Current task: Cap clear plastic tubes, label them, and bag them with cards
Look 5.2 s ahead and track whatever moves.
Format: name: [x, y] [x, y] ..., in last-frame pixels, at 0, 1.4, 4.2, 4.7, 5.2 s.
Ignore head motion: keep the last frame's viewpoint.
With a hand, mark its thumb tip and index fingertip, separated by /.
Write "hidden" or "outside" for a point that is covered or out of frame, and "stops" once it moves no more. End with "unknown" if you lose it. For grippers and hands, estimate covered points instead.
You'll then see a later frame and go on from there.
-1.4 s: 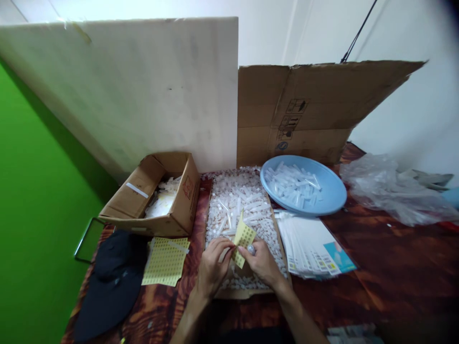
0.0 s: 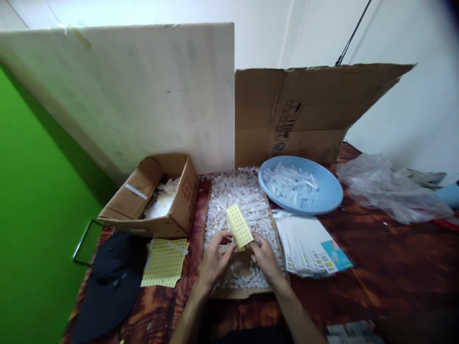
yellow sticker sheet: [239, 226] [242, 238] [214, 230] stops
clear plastic tube: hidden [255, 243] hidden hidden [351, 241]
left hand: [234, 244]/[234, 237] [230, 244]/[231, 249] unknown

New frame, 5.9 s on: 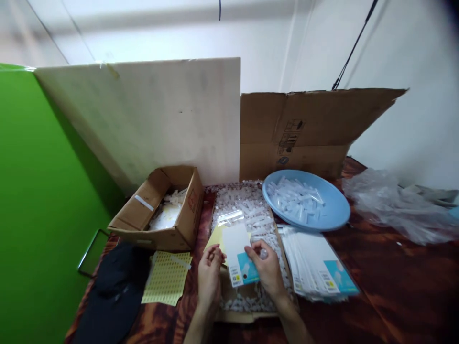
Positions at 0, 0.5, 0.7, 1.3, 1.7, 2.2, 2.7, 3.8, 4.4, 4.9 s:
clear bag with white and teal card: [240, 254] [238, 272] [239, 290] [234, 296] [246, 264] [236, 272] [220, 286] [228, 290] [230, 277] [239, 282]
clear plastic tube: [263, 253] [269, 235] [259, 241] [260, 249] [265, 241] [259, 238] hidden [240, 242] [240, 234] hidden
left hand: [221, 247]/[221, 246] [231, 261]/[227, 267] [241, 272]/[233, 275] [236, 263]/[234, 274] [212, 244]/[207, 235] [219, 244]/[212, 236] [221, 269]/[220, 270] [226, 259]/[227, 276] [225, 253]/[230, 263] [240, 262]/[243, 248]
right hand: [244, 246]/[250, 254] [266, 236]/[261, 230] [268, 235]/[268, 228] [259, 257]/[244, 275] [255, 249]/[258, 240] [246, 252]/[250, 242] [261, 238]/[257, 238] [250, 248]/[244, 241] [253, 248]/[245, 239] [249, 246]/[238, 244]

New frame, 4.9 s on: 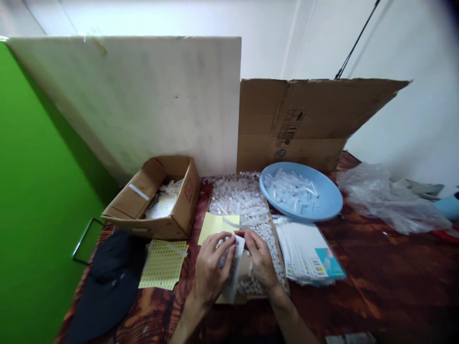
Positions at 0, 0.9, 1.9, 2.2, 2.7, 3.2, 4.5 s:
clear bag with white and teal card: [234, 268] [243, 280] [250, 266] [243, 240] [238, 237] [234, 223] [234, 222]
left hand: [235, 250]/[239, 237] [226, 236]/[227, 240] [160, 213]/[161, 206] [250, 252]/[245, 226] [230, 231]/[232, 228] [224, 234]/[225, 233] [224, 244]/[224, 245]
right hand: [245, 234]/[234, 233] [237, 244]/[231, 245] [256, 227]/[250, 231] [254, 222]/[243, 219] [249, 226]/[246, 227] [251, 235]/[249, 238] [251, 239]/[253, 244]

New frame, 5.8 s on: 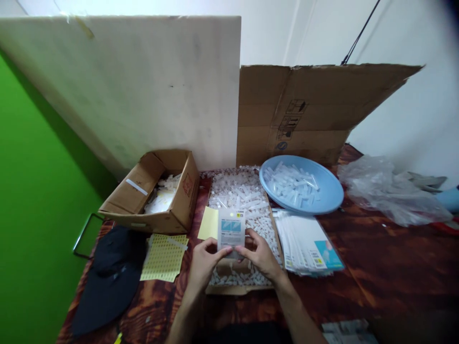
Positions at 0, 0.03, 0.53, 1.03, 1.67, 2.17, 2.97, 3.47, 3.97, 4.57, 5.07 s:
clear bag with white and teal card: [232, 233] [232, 233] [232, 231] [236, 240] [239, 241] [372, 263] hidden hidden hidden hidden hidden
clear plastic tube: hidden hidden hidden hidden hidden hidden [293, 198] [295, 189] [244, 232] [253, 227] [278, 237]
left hand: [232, 247]/[225, 250] [230, 247]/[225, 251] [228, 246]/[226, 255] [228, 247]/[226, 251] [232, 258]/[251, 251] [233, 247]/[237, 226] [258, 266]/[262, 263] [245, 238]/[243, 232] [233, 229]/[228, 222] [249, 226]/[248, 222] [251, 243]/[257, 241]
right hand: [236, 248]/[236, 238] [237, 248]/[237, 238] [237, 245]/[239, 235] [248, 238]/[249, 249] [246, 238]/[248, 249] [368, 254]/[362, 265] [293, 204]/[291, 203] [291, 200]/[283, 190] [247, 234]/[240, 231] [257, 229]/[254, 231] [269, 236]/[268, 232]

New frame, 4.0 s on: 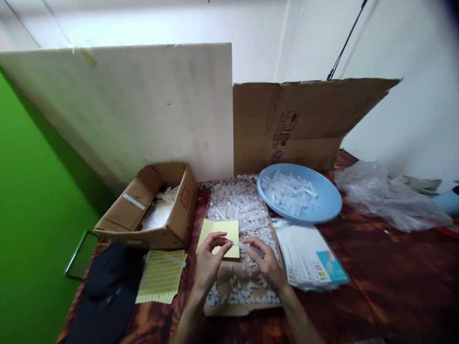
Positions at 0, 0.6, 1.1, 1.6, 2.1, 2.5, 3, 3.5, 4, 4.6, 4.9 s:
yellow sticker sheet: [219, 235] [219, 235] [219, 235] [219, 235] [219, 235] [219, 235] [219, 235] [219, 235] [222, 239] [225, 248] [220, 248]
clear plastic tube: [243, 246] [252, 239] [278, 250] [260, 250] [254, 258] [246, 249] [244, 249] [250, 250] [271, 235] [257, 250] [254, 255]
left hand: [232, 242]/[227, 235] [248, 239]/[247, 235] [251, 256]/[258, 254] [248, 249]/[250, 245] [250, 262]/[252, 256] [241, 255]/[241, 249] [232, 243]/[239, 255] [239, 246]/[245, 258] [227, 257]/[235, 244] [214, 240]/[214, 237] [211, 239]/[210, 235]
right hand: [246, 248]/[240, 244] [256, 242]/[254, 244] [269, 249]/[268, 245] [262, 253]/[259, 250] [256, 252]/[253, 252] [254, 247]/[253, 245] [255, 249]/[254, 248] [249, 252]/[250, 241] [266, 235]/[268, 235] [247, 251]/[241, 252] [241, 257]/[241, 260]

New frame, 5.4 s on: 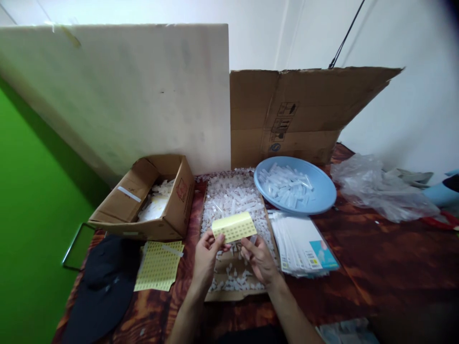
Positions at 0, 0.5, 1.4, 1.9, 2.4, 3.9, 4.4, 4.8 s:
yellow sticker sheet: [234, 227] [248, 231] [247, 234] [246, 237] [245, 240] stops
left hand: [227, 236]/[224, 237] [231, 244]/[235, 236] [228, 248]/[232, 246] [230, 250]/[232, 246] [231, 249]/[235, 249] [227, 247]/[229, 250] stops

